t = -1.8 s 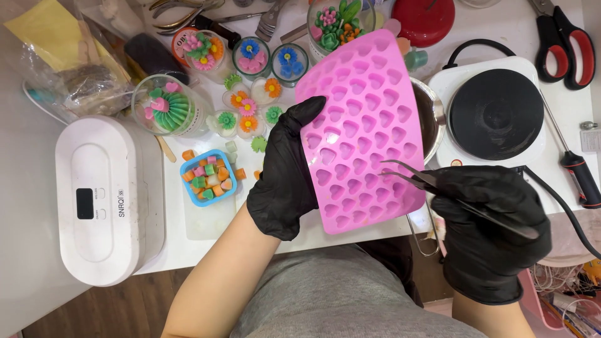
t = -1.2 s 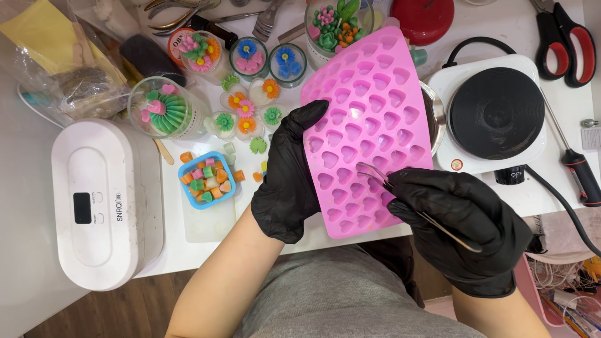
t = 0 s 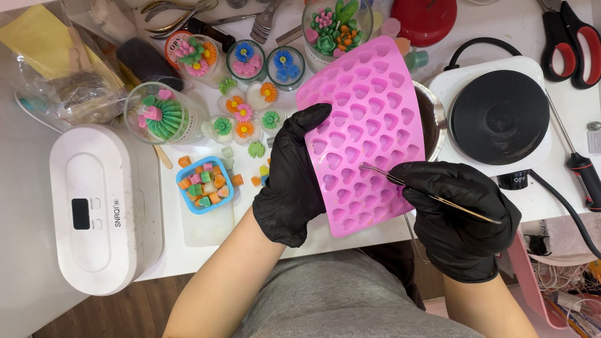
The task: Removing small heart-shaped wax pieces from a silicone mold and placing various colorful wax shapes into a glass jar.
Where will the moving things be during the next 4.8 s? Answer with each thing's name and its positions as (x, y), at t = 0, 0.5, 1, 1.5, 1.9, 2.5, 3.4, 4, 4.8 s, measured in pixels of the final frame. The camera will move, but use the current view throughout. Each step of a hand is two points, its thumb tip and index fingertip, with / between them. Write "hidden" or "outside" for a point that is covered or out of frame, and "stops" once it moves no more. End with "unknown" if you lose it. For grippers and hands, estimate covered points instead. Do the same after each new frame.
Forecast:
pink silicone heart mold: (362, 138) (360, 139) (357, 139) (331, 132) (342, 113) (363, 95) (363, 102) (339, 109) (352, 120)
curved metal tweezers: (430, 194) (430, 192) (434, 188) (445, 150) (447, 163) (409, 105) (405, 109) (437, 162) (435, 147)
left hand: (324, 107)/(373, 101) (325, 106)/(374, 99) (320, 104)/(371, 95) (289, 102)/(334, 86) (310, 99)/(351, 85) (336, 92)/(349, 82) (340, 88)/(351, 81) (307, 85)/(353, 55) (318, 93)/(367, 72)
right hand: (423, 194)/(431, 179) (416, 186)/(429, 175) (431, 184)/(430, 174) (433, 156)/(439, 147) (424, 174)/(455, 154) (395, 126)/(398, 104) (398, 125)/(398, 109) (429, 158)/(448, 144) (424, 146)/(436, 141)

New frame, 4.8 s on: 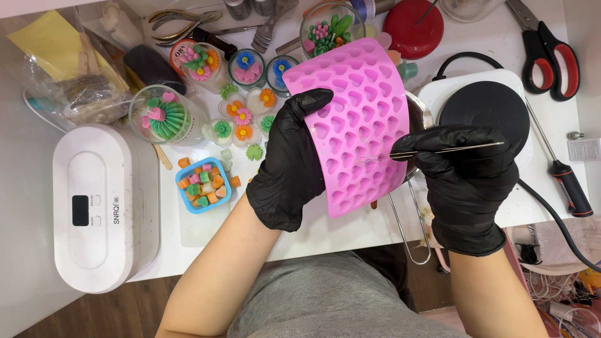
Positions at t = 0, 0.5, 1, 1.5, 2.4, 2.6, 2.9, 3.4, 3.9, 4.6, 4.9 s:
pink silicone heart mold: (355, 124) (347, 124) (371, 131) (362, 129) (324, 111) (326, 109) (338, 102) (352, 91) (340, 85) (348, 86) (338, 85)
curved metal tweezers: (432, 151) (440, 149) (464, 152) (458, 143) (439, 136) (471, 139) (443, 184) (440, 166) (454, 163) (440, 153) (431, 153)
left hand: (324, 97)/(368, 80) (315, 101)/(353, 85) (340, 105)/(380, 94) (338, 109)/(374, 97) (284, 90)/(323, 69) (271, 88)/(298, 68) (276, 81)/(306, 63) (292, 68)/(326, 50) (290, 61)/(325, 43) (287, 64)/(322, 44) (277, 55)/(362, 24)
right hand: (422, 150)/(433, 146) (444, 149)/(453, 140) (470, 150)/(498, 146) (459, 137)/(484, 124) (436, 144)/(443, 134) (455, 153)/(475, 139) (440, 182)/(469, 173) (441, 168)/(466, 163) (440, 165)/(465, 156) (436, 152)/(459, 147) (429, 158)/(445, 148)

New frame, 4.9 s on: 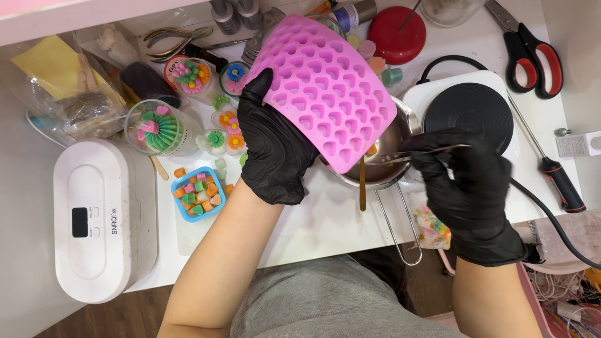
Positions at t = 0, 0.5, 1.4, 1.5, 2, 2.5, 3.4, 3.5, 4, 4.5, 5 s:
pink silicone heart mold: (324, 92) (332, 94) (320, 91) (318, 92) (312, 96) (303, 86) (306, 83) (307, 83) (304, 81) (319, 86) (318, 97)
curved metal tweezers: (420, 153) (430, 155) (439, 172) (415, 177) (418, 178) (433, 168) (431, 175) (436, 173) (430, 169) (424, 166) (454, 182)
left hand: (263, 66)/(345, 35) (272, 75)/(319, 54) (264, 75)/(300, 52) (264, 77)/(300, 53) (261, 87)/(295, 59) (254, 89)/(285, 60) (259, 93)/(282, 64) (260, 91)/(282, 63) (258, 89)/(281, 59) (263, 87)/(289, 59) (275, 125)/(300, 84)
right hand: (418, 158)/(433, 148) (426, 153)/(453, 149) (428, 166)/(452, 161) (414, 173)/(427, 167) (412, 181)/(421, 173) (416, 170)/(427, 165) (431, 178)/(454, 173) (440, 175)/(461, 170) (417, 179)/(420, 171) (437, 168)/(461, 162) (440, 193)/(449, 184)

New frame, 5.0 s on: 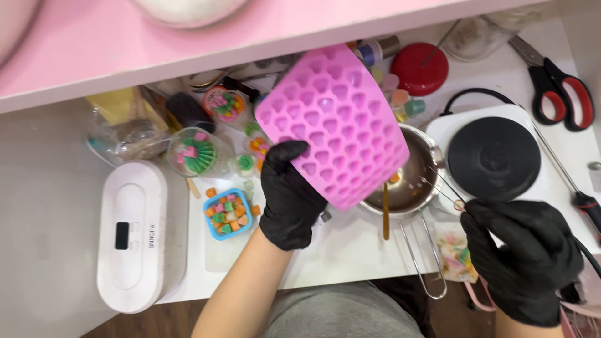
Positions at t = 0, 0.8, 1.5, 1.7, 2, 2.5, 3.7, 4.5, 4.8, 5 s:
pink silicone heart mold: (335, 126) (337, 183) (350, 191) (348, 190) (355, 186) (354, 182) (343, 145) (332, 138) (310, 138) (312, 147)
curved metal tweezers: (467, 207) (461, 195) (403, 210) (453, 195) (479, 186) (465, 129) (445, 213) (448, 197) (451, 181) (465, 205)
left hand: (296, 150)/(319, 114) (302, 185)/(334, 167) (320, 166)/(359, 163) (308, 160)/(357, 155) (301, 156)/(344, 148) (306, 154)/(343, 148) (328, 160)/(333, 141) (332, 163)/(330, 137) (310, 168)/(307, 142) (302, 166)/(306, 144)
right hand: (454, 217)/(462, 208) (529, 200)/(502, 195) (414, 222)/(428, 214) (459, 204)/(481, 197) (494, 191)/(504, 191) (469, 161)/(476, 152) (412, 207)/(439, 193) (423, 198)/(448, 184) (435, 187)/(447, 172) (439, 200)/(450, 194)

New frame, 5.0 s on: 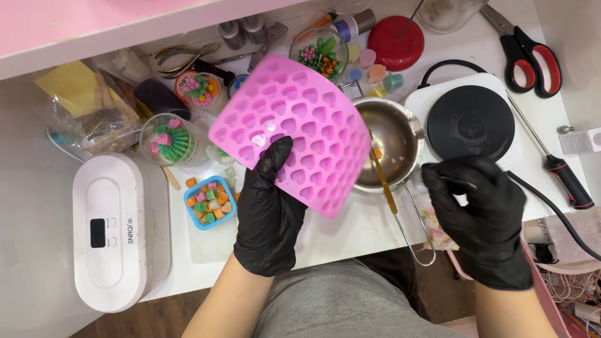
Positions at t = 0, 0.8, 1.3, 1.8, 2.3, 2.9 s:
pink silicone heart mold: (293, 130) (351, 95) (394, 135) (361, 135) (364, 139) (378, 124)
curved metal tweezers: (449, 182) (569, 136) stops
left hand: (283, 150)/(288, 128) (308, 122)/(344, 91) (379, 149)/(377, 114) (349, 144)/(327, 138) (364, 147)/(345, 141) (354, 149)/(349, 111)
right hand: (423, 179)/(434, 173) (536, 149)/(513, 123) (394, 126)/(420, 99) (410, 93)/(427, 69) (387, 89)/(382, 74) (454, 123)/(436, 104)

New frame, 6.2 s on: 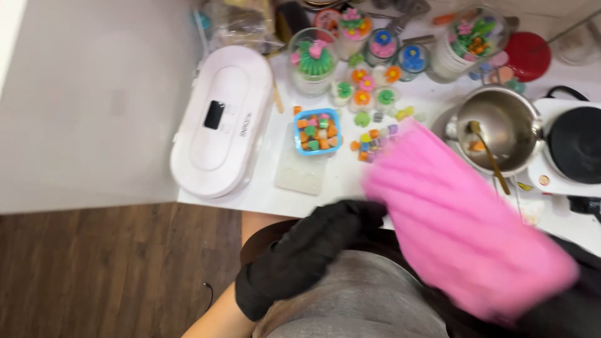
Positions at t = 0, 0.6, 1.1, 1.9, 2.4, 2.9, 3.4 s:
pink silicone heart mold: (460, 221) (266, 191) (209, 136) (211, 129) stops
small blue tub of wax cubes: (317, 132) (317, 132) (317, 132) (313, 153) (350, 202) (360, 204) (360, 204)
left hand: (344, 222)/(371, 207) (188, 193)/(241, 164) (186, 213)/(186, 183) (316, 175)/(298, 125) (352, 227)/(342, 177) (307, 141)/(296, 123) (327, 147)/(328, 132)
right hand: outside/(315, 287) (351, 164)/(333, 161) (257, 106)/(253, 74) (407, 220)/(403, 206) (383, 201)/(394, 175) (369, 161)/(386, 131) (361, 162)/(366, 140)

